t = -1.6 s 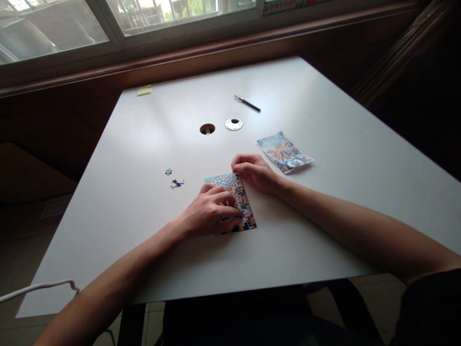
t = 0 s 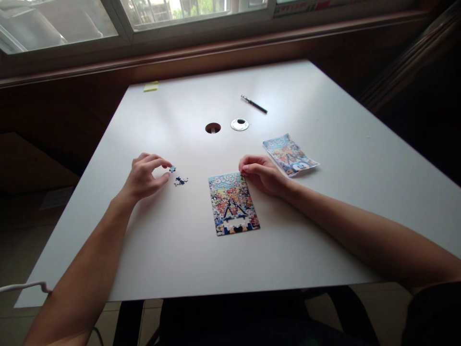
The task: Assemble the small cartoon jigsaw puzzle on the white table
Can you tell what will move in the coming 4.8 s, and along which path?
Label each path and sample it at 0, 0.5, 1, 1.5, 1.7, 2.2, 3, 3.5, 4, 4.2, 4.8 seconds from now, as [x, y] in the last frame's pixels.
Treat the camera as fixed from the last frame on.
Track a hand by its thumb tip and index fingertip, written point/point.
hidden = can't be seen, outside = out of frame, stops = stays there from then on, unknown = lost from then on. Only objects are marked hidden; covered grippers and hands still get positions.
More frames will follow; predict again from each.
navy and white puzzle piece: [178, 182] [178, 182] [178, 182] [177, 183] [177, 183] [178, 186] [206, 212] [223, 222] [223, 223] stops
left hand: [168, 173]/[170, 168] [170, 175]/[170, 173] [175, 185]/[179, 180] [172, 183]/[172, 184] [173, 185]/[175, 183] [175, 187]/[176, 187] [205, 214]/[206, 214] [225, 223]/[225, 221] [228, 226]/[224, 223] [227, 226]/[225, 223] [226, 229]/[225, 229]

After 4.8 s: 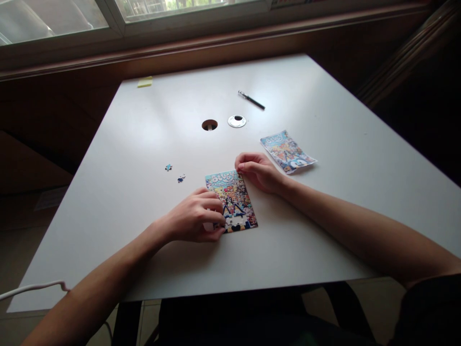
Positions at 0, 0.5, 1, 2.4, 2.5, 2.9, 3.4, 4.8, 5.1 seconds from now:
light blue puzzle piece: [169, 167] [169, 167] [169, 167] [169, 169] [167, 168] [175, 166] [202, 179] [237, 215] [237, 218]
left hand: [223, 228]/[222, 228] [221, 227]/[221, 228] [221, 228]/[223, 227] [167, 170]/[168, 167] [168, 171]/[168, 166] [176, 170]/[178, 166] [200, 183]/[204, 178] [232, 225]/[236, 227] [234, 227]/[236, 230]

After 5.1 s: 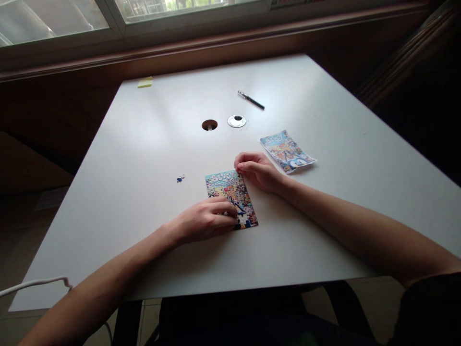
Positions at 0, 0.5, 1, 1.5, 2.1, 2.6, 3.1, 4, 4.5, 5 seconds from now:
dark blue puzzle piece: [180, 179] [180, 179] [180, 179] [180, 179] [181, 178] [186, 177] [188, 176] [209, 188] [243, 216] hidden
left hand: [234, 226]/[236, 229] [233, 226]/[235, 230] [231, 226]/[233, 226] [179, 183]/[186, 172] [177, 180]/[185, 175] [183, 179]/[183, 178] [184, 178]/[185, 178] [206, 192]/[208, 193] [238, 219]/[243, 217] [242, 222]/[244, 220]

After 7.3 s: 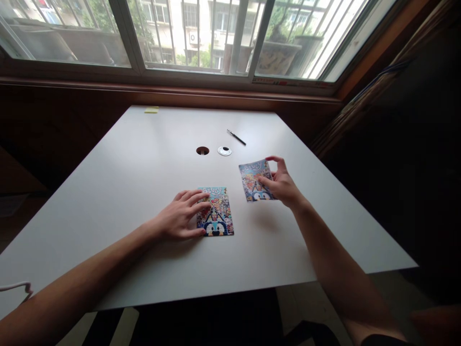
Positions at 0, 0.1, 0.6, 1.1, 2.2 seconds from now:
cartoon jigsaw puzzle: [215, 211] [215, 211] [215, 211] [214, 210] [265, 175]
cartoon reference picture sheet: [257, 181] [252, 182] [217, 201] [214, 206] [264, 172]
left hand: [204, 232]/[213, 208] [204, 231]/[213, 206] [204, 217]/[207, 192] [206, 237]/[212, 205] [258, 184]/[263, 174]
right hand: [258, 178]/[264, 160] [252, 180]/[251, 175] [219, 214]/[214, 198] [218, 221]/[216, 202] [236, 191]/[237, 178]

